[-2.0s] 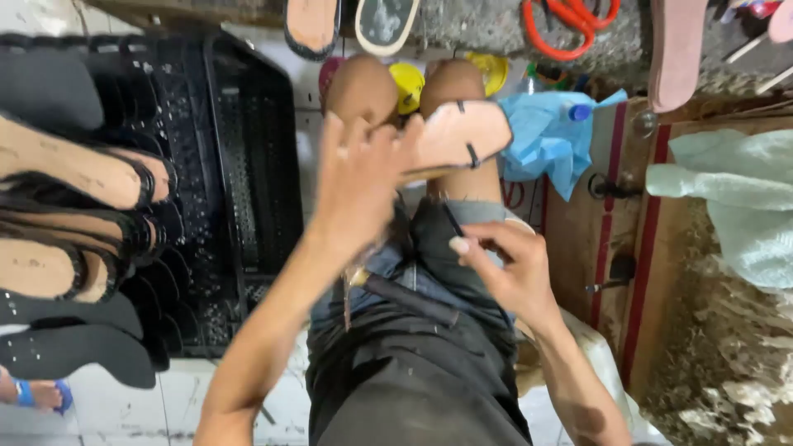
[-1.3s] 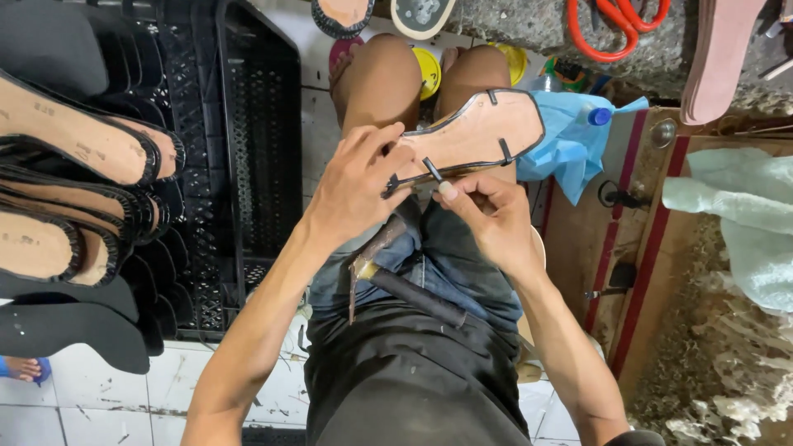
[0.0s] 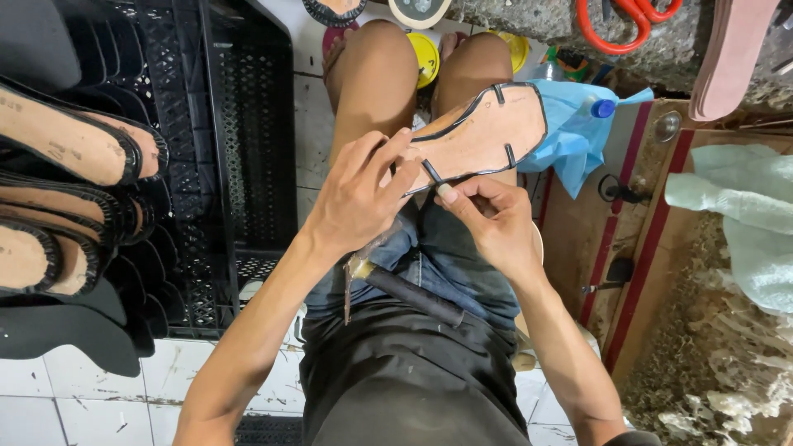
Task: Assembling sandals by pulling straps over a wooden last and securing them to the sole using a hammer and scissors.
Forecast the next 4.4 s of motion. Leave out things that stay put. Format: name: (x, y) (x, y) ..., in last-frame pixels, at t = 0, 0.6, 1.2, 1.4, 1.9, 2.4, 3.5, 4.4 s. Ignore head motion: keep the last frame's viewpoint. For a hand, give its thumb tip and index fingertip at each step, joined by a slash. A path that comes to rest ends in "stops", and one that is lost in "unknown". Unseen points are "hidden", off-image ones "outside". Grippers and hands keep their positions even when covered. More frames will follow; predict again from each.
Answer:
sandal on wooden last: (455, 141) (457, 142) (434, 152) (431, 176) (466, 208) (481, 164) (455, 137) (460, 134)
thin black strap: (439, 181) (437, 185) (465, 223) (460, 235) (451, 239) (469, 171) (437, 144) (439, 135)
left hand: (412, 174)/(411, 160) (403, 171)/(427, 165) (406, 207)/(387, 150) (399, 235)/(379, 170) (408, 251)/(406, 205) (426, 223)/(456, 180) (405, 183)/(427, 111) (410, 177)/(419, 112)
right hand: (442, 189)/(444, 198) (437, 197)/(440, 204) (516, 269)/(506, 275) (515, 272)/(504, 279) (467, 267)/(462, 270) (467, 201)/(451, 212) (447, 200)/(441, 224) (436, 191)/(432, 208)

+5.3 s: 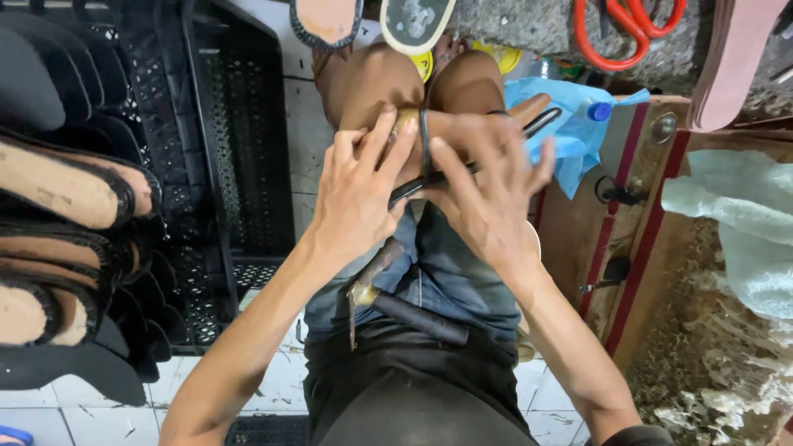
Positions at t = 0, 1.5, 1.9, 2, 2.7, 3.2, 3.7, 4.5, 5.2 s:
sandal on wooden last: (452, 142) (520, 231) (497, 221) (496, 215) (434, 250) (403, 209) (452, 228) (444, 216) (544, 209)
thin black strap: (424, 139) (472, 314) (464, 306) (463, 309) (476, 273) (474, 234) (516, 246) (510, 235) (590, 230)
left hand: (399, 198)/(411, 124) (459, 325)/(452, 228) (435, 294)/(436, 227) (424, 279)/(430, 224) (389, 342)/(328, 169) (417, 249)/(368, 192) (481, 268)/(466, 226) (434, 233)/(387, 183) (553, 228)/(538, 192)
right hand: (418, 185)/(437, 144) (504, 327)/(493, 264) (486, 307)/(481, 244) (502, 324)/(529, 222) (479, 305)/(502, 256) (489, 266)/(507, 210) (495, 256)/(513, 222) (559, 237)/(546, 216) outside

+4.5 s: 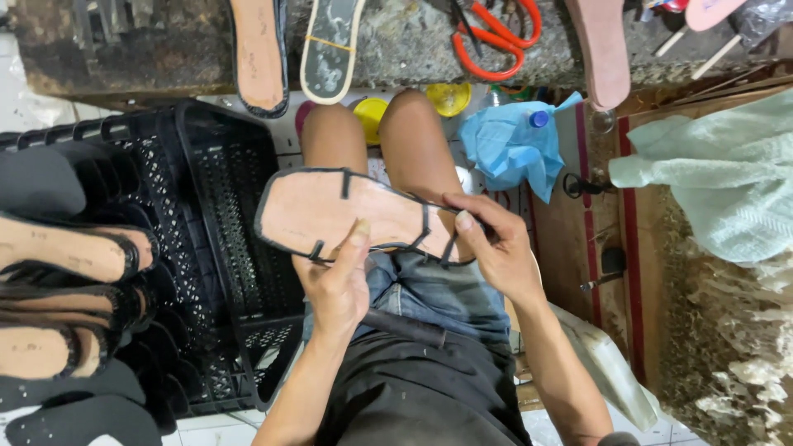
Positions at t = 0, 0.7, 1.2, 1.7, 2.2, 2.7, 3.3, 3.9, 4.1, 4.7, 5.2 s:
sandal on wooden last: (365, 218) (444, 195) (480, 181) (477, 179) (470, 176) (447, 178) (361, 190) (364, 245) (364, 251) (365, 252) (371, 255)
thin black strap: (425, 223) (492, 205) (523, 197) (520, 196) (516, 191) (495, 192) (412, 182) (410, 210) stops
red utility knife: hidden hidden outside outside outside outside (627, 34) (465, 264) (455, 266) (455, 264) (452, 255)
blue and orange patterned box: outside outside outside outside (731, 22) (731, 22) (731, 22) (731, 22) (731, 22) (731, 22) hidden
left hand: (368, 237)/(321, 203) (455, 208)/(436, 183) (490, 193)/(465, 157) (486, 193)/(458, 155) (480, 189)/(448, 149) (457, 188)/(420, 151) (379, 207)/(345, 194) (403, 267)/(369, 231) (400, 274)/(353, 244) (402, 266)/(358, 243) (404, 260)/(365, 232)
right hand: (458, 213)/(444, 199) outside outside (695, 16)/outside outside outside (639, 55)/(629, 52) (457, 269)/(451, 237) (452, 276)/(445, 246) (455, 272)/(445, 246) (452, 260)/(442, 232)

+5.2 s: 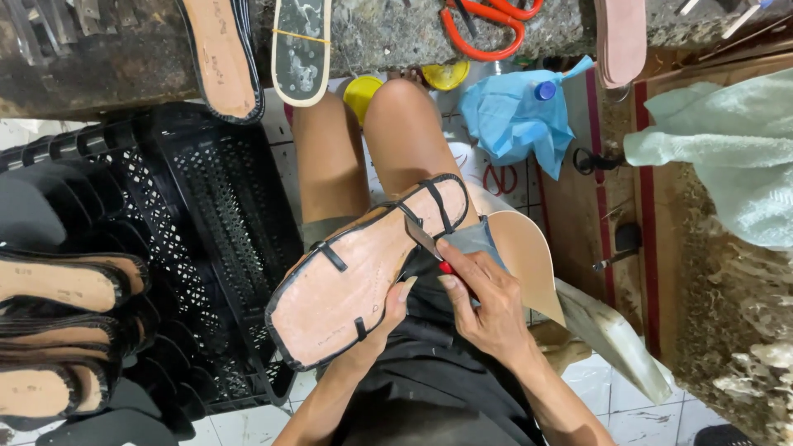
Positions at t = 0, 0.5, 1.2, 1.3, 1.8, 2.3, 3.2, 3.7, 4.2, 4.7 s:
red utility knife: (450, 269) (451, 269) (454, 270) (451, 273) (455, 270) (449, 260) (465, 273) (472, 274) (460, 264) (464, 262)
left hand: (402, 266)/(356, 242) (367, 244)/(341, 226) (361, 230)/(342, 212) (387, 241)/(364, 216) (386, 271)/(366, 242) (390, 277)/(367, 251) (403, 263)/(385, 230) (407, 269)/(389, 233) (411, 281)/(387, 235) (407, 267)/(388, 232)
right hand: (450, 274)/(437, 245) (450, 274)/(438, 247) (452, 274)/(439, 245) (450, 281)/(437, 251) (450, 277)/(440, 248) (443, 267)/(441, 236) (462, 283)/(455, 248) (466, 284)/(460, 252) (451, 273)/(449, 240) (455, 273)/(454, 240)

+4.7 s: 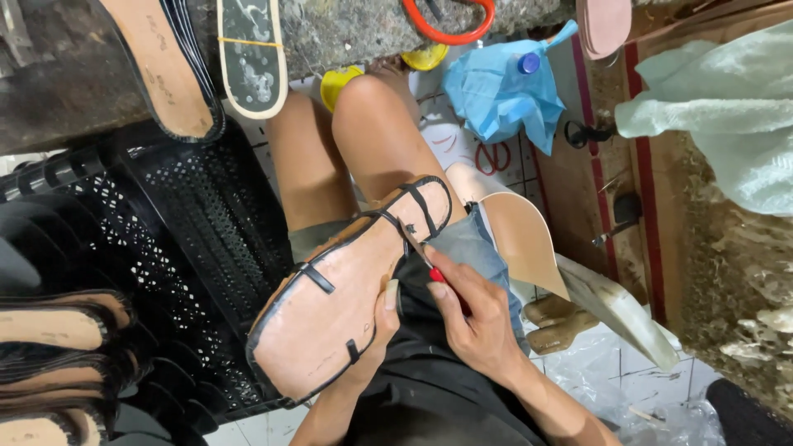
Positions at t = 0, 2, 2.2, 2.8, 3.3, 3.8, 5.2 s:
sandal on wooden last: (346, 286) (297, 273) (280, 290) (301, 302) (282, 284) (322, 259) (244, 214)
thin black strap: (392, 221) (347, 233) (336, 253) (342, 285) (301, 314) (346, 252) hidden
red utility knife: (440, 278) outside outside stops
left hand: (389, 276)/(365, 244) (320, 289)/(310, 269) (302, 304)/(279, 295) (350, 338)/(273, 281) (265, 321)/(281, 261) (254, 255)/(217, 234) (281, 214)/(284, 200)
right hand: (435, 285)/(432, 249) (309, 14)/outside (370, 193)/(347, 194) (423, 303)/(393, 258) (363, 373)/(392, 308) (401, 295)/(370, 232) unknown

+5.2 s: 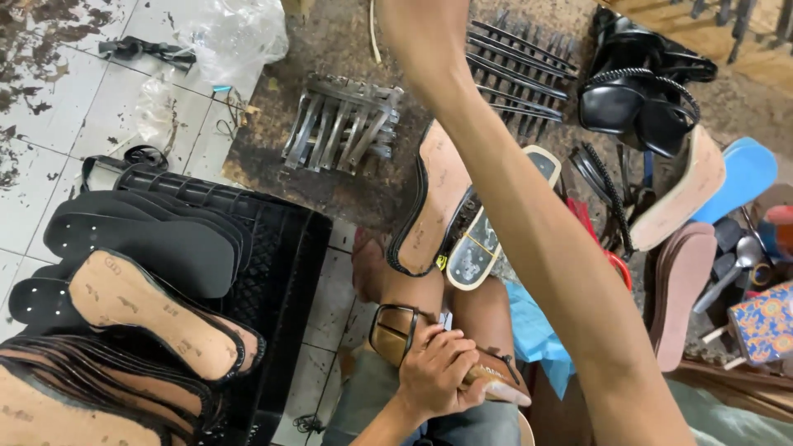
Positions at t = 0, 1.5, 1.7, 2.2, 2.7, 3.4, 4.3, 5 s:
sandal on wooden last: (440, 352) (460, 399) (495, 390) (488, 373) (493, 378) (495, 385) (495, 384) outside
thin black strap: hidden (479, 423) (470, 417) (448, 402) hidden hidden (459, 421) outside
thin black strap: hidden outside outside outside outside (496, 424) outside outside
left hand: (484, 375)/(475, 360) (481, 425)/(457, 378) (501, 427)/(479, 381) (444, 415)/(470, 369) (447, 409)/(474, 383) (455, 403)/(473, 394) (469, 417)/(482, 395) outside/(452, 427)
right hand: (392, 15)/(402, 67) outside outside outside (504, 442)/(497, 445) (496, 427)/(493, 434) outside outside

